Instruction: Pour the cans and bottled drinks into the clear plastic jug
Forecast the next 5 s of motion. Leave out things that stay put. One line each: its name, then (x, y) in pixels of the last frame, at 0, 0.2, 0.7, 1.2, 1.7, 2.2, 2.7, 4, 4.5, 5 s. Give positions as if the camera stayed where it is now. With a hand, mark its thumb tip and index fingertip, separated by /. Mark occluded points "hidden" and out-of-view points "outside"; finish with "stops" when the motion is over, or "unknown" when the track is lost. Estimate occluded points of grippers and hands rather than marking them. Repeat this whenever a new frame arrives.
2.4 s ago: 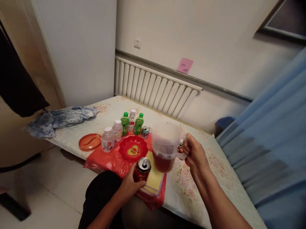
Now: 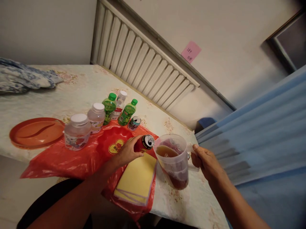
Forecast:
right hand: (194, 145)/(198, 161) (193, 143)/(198, 161) (190, 140)/(196, 158) (189, 140)/(196, 157) (188, 139)/(195, 156) (188, 139)/(195, 156) (188, 139)/(195, 155) (186, 139)/(194, 155) stops

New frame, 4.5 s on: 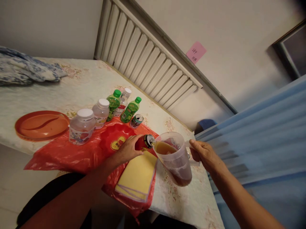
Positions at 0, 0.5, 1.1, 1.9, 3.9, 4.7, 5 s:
clear plastic jug: (174, 158) (174, 158) (173, 158) (170, 153) (132, 129) stops
red drink can: (145, 143) (145, 143) (145, 143) (143, 142) (146, 165) (156, 158) (157, 160)
left hand: (141, 151)/(144, 135) (142, 151)/(144, 135) (141, 151)/(144, 135) (141, 150)/(141, 134) (139, 180)/(149, 156) (153, 168)/(158, 152) (152, 167)/(158, 152)
right hand: (189, 139)/(197, 154) (189, 139)/(197, 155) (188, 139)/(196, 154) (191, 140)/(195, 157) (159, 134)/(151, 135) (153, 165)/(160, 154) (153, 166)/(158, 156)

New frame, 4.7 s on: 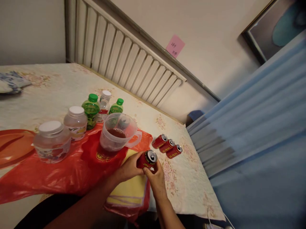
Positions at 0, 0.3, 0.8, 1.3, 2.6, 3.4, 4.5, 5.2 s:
red drink can: (147, 160) (149, 161) (167, 164) (181, 162) (182, 159) stops
left hand: (145, 171)/(148, 153) (144, 169)/(149, 153) (145, 169)/(147, 157) (144, 166)/(146, 158) (144, 167)/(146, 159) (144, 167)/(147, 160) (142, 168)/(146, 162) (140, 169)/(144, 163)
right hand: (144, 168)/(150, 155) (145, 168)/(149, 158) (165, 167)/(169, 161) (179, 161)/(183, 160) (176, 161)/(180, 160) (176, 160)/(181, 160) (176, 160)/(180, 161) (171, 169)/(173, 167)

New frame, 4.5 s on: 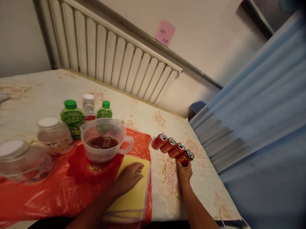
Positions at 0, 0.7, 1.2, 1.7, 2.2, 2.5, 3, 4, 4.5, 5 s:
clear plastic jug: (102, 142) (102, 142) (102, 142) (102, 142) (102, 142) (102, 142) (102, 142) (100, 145) (97, 149) (88, 164)
green drink can: hidden hidden hidden (127, 126) (148, 160) (139, 174) (133, 180) (124, 187) (126, 190) (126, 196)
left hand: (140, 176)/(144, 168) (136, 178)/(141, 170) (130, 183)/(136, 175) (133, 185)/(137, 176) (138, 178)/(137, 160) (139, 189)/(142, 164) (131, 195)/(137, 169) (120, 209)/(130, 177) (120, 212)/(130, 179) (119, 219)/(131, 185)
right hand: (178, 160)/(184, 160) (174, 172)/(176, 169) unknown

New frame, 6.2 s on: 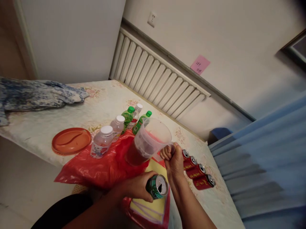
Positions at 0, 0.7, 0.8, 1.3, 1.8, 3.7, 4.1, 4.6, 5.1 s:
clear plastic jug: (149, 141) (150, 143) (152, 142) (153, 143) (158, 145) (182, 174) (180, 175) stops
green drink can: (157, 186) (157, 186) (157, 186) (157, 186) (157, 185) (150, 158) stops
left hand: (151, 205)/(161, 180) (152, 204)/(160, 181) (152, 204)/(160, 181) (152, 203)/(161, 181) (152, 201)/(161, 176) (148, 168)/(153, 151) stops
right hand: (174, 143)/(171, 155) (175, 144)/(172, 155) (176, 145)/(172, 156) (177, 146)/(174, 158) (183, 147)/(180, 160) (202, 160)/(206, 175) (199, 160)/(205, 175) (196, 161)/(204, 175) (195, 160)/(202, 173)

